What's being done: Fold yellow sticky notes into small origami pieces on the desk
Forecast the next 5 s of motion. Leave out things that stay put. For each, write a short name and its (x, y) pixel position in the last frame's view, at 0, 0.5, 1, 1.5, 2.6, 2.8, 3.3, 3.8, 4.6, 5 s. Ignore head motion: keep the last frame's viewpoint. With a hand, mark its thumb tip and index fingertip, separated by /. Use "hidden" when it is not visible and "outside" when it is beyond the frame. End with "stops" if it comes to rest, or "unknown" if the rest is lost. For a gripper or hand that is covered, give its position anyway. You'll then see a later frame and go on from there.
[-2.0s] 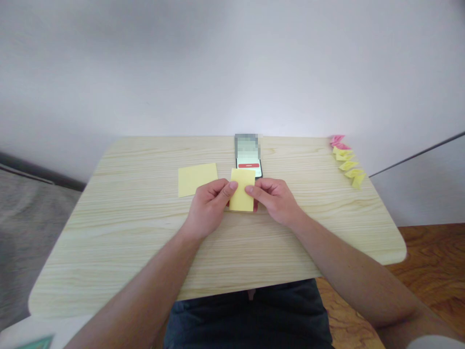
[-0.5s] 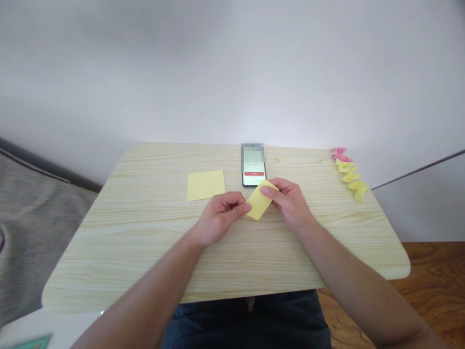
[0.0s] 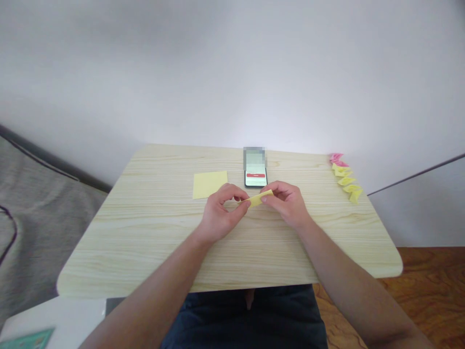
folded yellow sticky note: (259, 198) (258, 211) (260, 205) (257, 133) (270, 123) (270, 124) (272, 127) (272, 124) (269, 116) (269, 119)
left hand: (250, 202)/(249, 203) (254, 207)/(251, 205) (265, 202)/(261, 197) (264, 125)/(266, 124) (277, 117)/(286, 120) (265, 111)/(280, 117) (275, 117)/(273, 122) (273, 110)/(272, 114) (269, 105)/(266, 110) (271, 110)/(268, 116)
right hand: (262, 198)/(262, 196) (264, 218)/(268, 217) (273, 203)/(271, 207) (287, 144)/(279, 132) (290, 125)/(291, 123) (290, 126)/(292, 121) (292, 118)/(296, 109) (291, 117)/(287, 116) (289, 115)/(284, 117) (287, 117)/(280, 117)

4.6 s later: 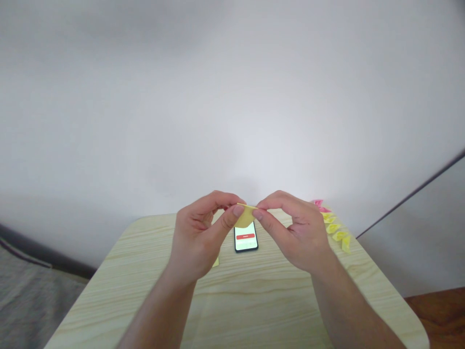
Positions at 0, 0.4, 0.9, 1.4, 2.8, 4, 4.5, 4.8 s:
folded yellow sticky note: (245, 215) (245, 216) (247, 217) (245, 211) (252, 215) (253, 228) (251, 219) (259, 221)
left hand: (243, 208)/(242, 208) (246, 210)/(245, 210) (248, 209)/(247, 211) (244, 206)/(243, 208) (246, 206)/(245, 211) (242, 214)/(242, 215) (244, 211)/(241, 211) (255, 219)/(248, 198)
right hand: (259, 214)/(256, 215) (258, 214)/(253, 214) (258, 212)/(255, 213) (252, 213)/(250, 220) (259, 205)/(258, 213) (260, 214)/(264, 226) (267, 196)/(257, 204) (260, 211)/(260, 198)

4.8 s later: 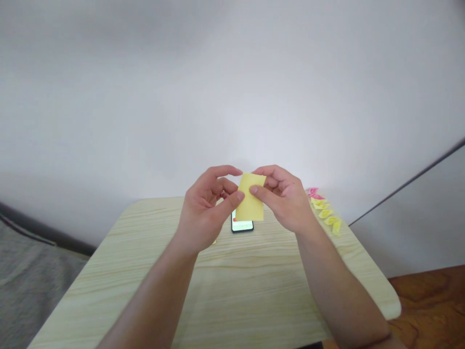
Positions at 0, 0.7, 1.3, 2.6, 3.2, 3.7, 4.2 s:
folded yellow sticky note: (251, 197) (246, 264) (243, 280) stops
left hand: (247, 195)/(240, 175) (241, 280)/(243, 273) (235, 305)/(244, 297) (235, 303)/(242, 297) (236, 307)/(247, 298) stops
right hand: (252, 187)/(253, 177) (268, 287)/(256, 279) (258, 295)/(253, 293) (252, 279)/(254, 279) (253, 279)/(255, 279) (255, 280)/(255, 271) (263, 289)/(259, 287)

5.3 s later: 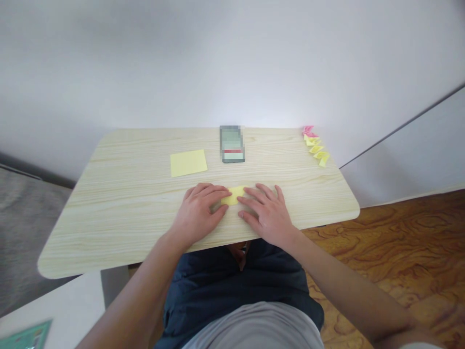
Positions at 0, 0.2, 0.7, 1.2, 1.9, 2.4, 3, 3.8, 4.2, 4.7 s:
left hand: (226, 204)/(232, 195) (227, 206)/(233, 196) (224, 210)/(234, 198) (230, 206)/(236, 206) (233, 197)/(233, 197) (233, 196)/(232, 198) (231, 196)/(231, 195) (232, 197)/(233, 193) stops
right hand: (242, 214)/(238, 200) (244, 201)/(242, 200) (243, 199)/(243, 199) (245, 200)/(243, 198) (243, 200)/(241, 201) (244, 200)/(242, 202) (241, 200)/(241, 200) (243, 202)/(237, 193) stops

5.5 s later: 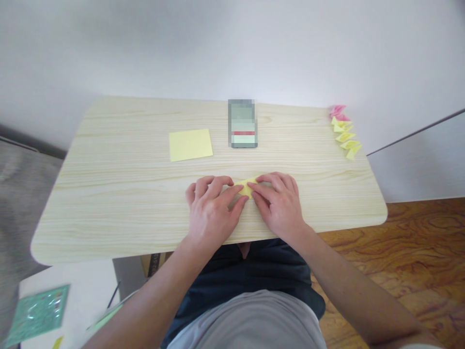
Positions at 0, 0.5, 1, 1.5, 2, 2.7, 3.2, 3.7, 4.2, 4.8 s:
left hand: (242, 196)/(244, 188) (241, 206)/(246, 191) (240, 206)/(248, 193) (239, 207)/(248, 194) (242, 208)/(249, 193) (241, 206)/(247, 193) (242, 209)/(247, 192) (241, 209)/(249, 192) (241, 211)/(248, 190) (238, 213)/(237, 190)

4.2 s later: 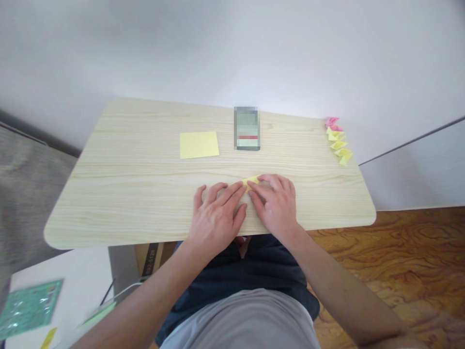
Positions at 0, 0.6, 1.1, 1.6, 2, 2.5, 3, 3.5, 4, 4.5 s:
folded yellow sticky note: (248, 182) (247, 184) (248, 186) (247, 191) (246, 195) (250, 200) (251, 204) (251, 181) (245, 147) (245, 151)
left hand: (243, 206)/(251, 187) (241, 208)/(241, 186) (241, 201)/(245, 191) (236, 191)/(235, 174) (237, 195)/(240, 188) (239, 200)/(241, 188) (240, 201)/(242, 198) (246, 174)/(244, 177) (244, 147)/(241, 140) (244, 151)/(243, 146)
right hand: (253, 192)/(249, 185) (253, 193)/(250, 185) (258, 191)/(255, 178) (252, 196)/(255, 183) (251, 200)/(255, 192) (252, 208)/(255, 194) (253, 213)/(254, 197) (252, 184)/(251, 170) (250, 150)/(252, 141) (250, 153)/(251, 147)

